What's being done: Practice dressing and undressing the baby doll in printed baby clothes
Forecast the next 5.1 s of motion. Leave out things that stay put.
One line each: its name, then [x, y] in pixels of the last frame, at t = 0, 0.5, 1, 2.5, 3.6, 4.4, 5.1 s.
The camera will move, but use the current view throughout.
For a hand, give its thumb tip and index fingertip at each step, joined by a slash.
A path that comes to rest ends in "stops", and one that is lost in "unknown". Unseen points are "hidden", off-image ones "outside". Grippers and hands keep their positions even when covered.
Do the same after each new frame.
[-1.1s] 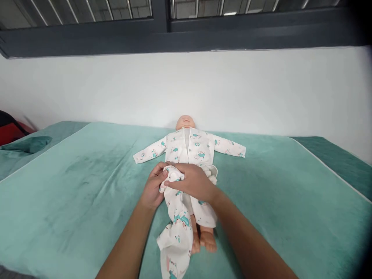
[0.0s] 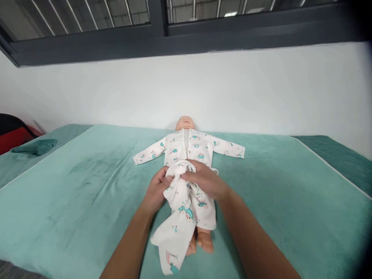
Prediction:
white printed baby pants: [185, 206] [180, 200] [187, 201] [186, 236] [170, 204] [187, 197] [188, 198]
white printed baby shirt: [189, 147] [189, 147] [189, 147] [189, 147] [189, 147] [189, 147] [206, 148]
baby doll: [188, 157] [188, 157] [188, 157] [187, 171] [189, 172] [193, 165] [193, 165]
left hand: [172, 177]/[174, 176] [168, 171]/[170, 170] [175, 178]/[176, 170] [168, 262]/[167, 247] [163, 169]/[158, 184] [164, 168]/[161, 164] [159, 154]/[159, 156]
right hand: [181, 175]/[175, 168] [177, 204]/[166, 180] [181, 177]/[174, 170] [183, 217]/[186, 212] [185, 204]/[184, 204] [201, 163]/[204, 161] [225, 155]/[221, 150]

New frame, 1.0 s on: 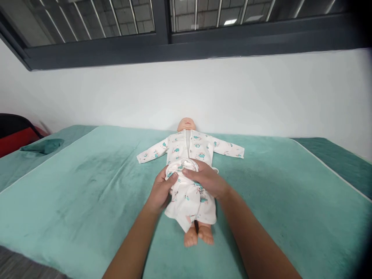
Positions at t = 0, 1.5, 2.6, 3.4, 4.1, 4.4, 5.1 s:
white printed baby pants: [188, 197] [187, 231] [173, 200] [188, 194] [189, 195] [189, 195] [190, 200]
white printed baby shirt: [190, 147] [190, 147] [190, 147] [190, 147] [206, 147] [212, 150] [212, 150]
baby doll: [188, 157] [189, 169] [191, 170] [195, 161] stops
left hand: [177, 174]/[178, 167] [171, 251]/[170, 239] [166, 166]/[161, 180] [167, 166]/[164, 162] [162, 153]/[162, 154] unknown
right hand: [183, 173]/[177, 166] [185, 211]/[187, 207] [187, 199]/[186, 199] [202, 161]/[205, 159] [225, 154]/[221, 149] [250, 163]/[246, 162] [205, 183]/[209, 177]

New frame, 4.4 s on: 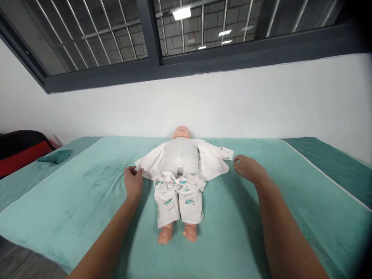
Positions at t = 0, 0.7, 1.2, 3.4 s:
white printed baby pants: [180, 195] [181, 200] [183, 194] [182, 187]
right hand: [235, 164]/[232, 164] [190, 183]/[195, 178] [198, 166]/[199, 163] [194, 165]/[193, 163]

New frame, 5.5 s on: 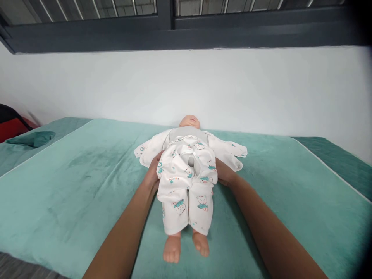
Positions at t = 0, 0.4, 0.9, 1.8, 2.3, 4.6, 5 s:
right hand: [199, 168]/[195, 162] [205, 161]/[202, 153] [207, 156]/[209, 152] [203, 146]/[204, 146] [199, 136]/[202, 138] unknown

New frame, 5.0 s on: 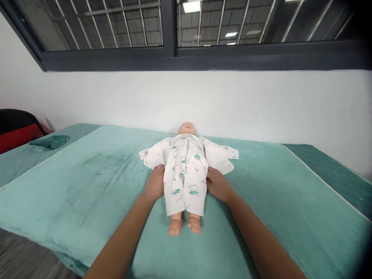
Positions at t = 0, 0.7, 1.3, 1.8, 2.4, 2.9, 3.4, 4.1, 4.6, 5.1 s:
white printed baby pants: [185, 175] [185, 177] [184, 177] [186, 179] [188, 174] [186, 189] stops
white printed baby shirt: [212, 153] [212, 153] [212, 153] [212, 153] [212, 153] [212, 153] [212, 153] [212, 153] [210, 160] [199, 167]
left hand: [173, 178]/[172, 177] [165, 217]/[167, 205] [159, 222]/[157, 223] [170, 218]/[174, 212] [191, 211]/[194, 211] [167, 207]/[172, 208] [174, 185]/[178, 177] [163, 184]/[168, 181] [153, 169]/[152, 163] [153, 169]/[152, 164]
right hand: [205, 178]/[196, 177] [197, 187]/[196, 186] [181, 226]/[185, 226] [201, 220]/[208, 215] [205, 213]/[210, 221] [211, 201]/[210, 209] [208, 182]/[203, 180] [210, 188]/[210, 191] [218, 164]/[221, 166] [195, 150]/[195, 155]

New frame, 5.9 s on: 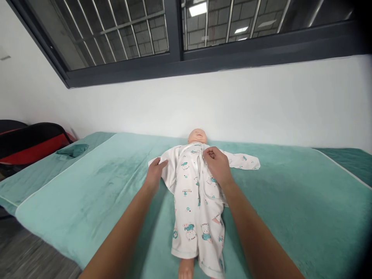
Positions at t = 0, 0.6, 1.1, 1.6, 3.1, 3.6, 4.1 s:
white printed baby shirt: [207, 172] [198, 167] [197, 165] [197, 166] [198, 170] [197, 170] [193, 168]
left hand: [167, 159]/[166, 161] [186, 157]/[189, 158] [196, 141]/[199, 143] [199, 138]/[201, 140] [200, 140]/[198, 139] [197, 142]/[198, 140] [195, 147]/[197, 146]
right hand: [206, 152]/[204, 155] [206, 152]/[206, 152] [203, 143]/[204, 149] [203, 139]/[201, 142] [198, 145]/[197, 143] [197, 148]/[199, 141] [199, 159]/[198, 158]

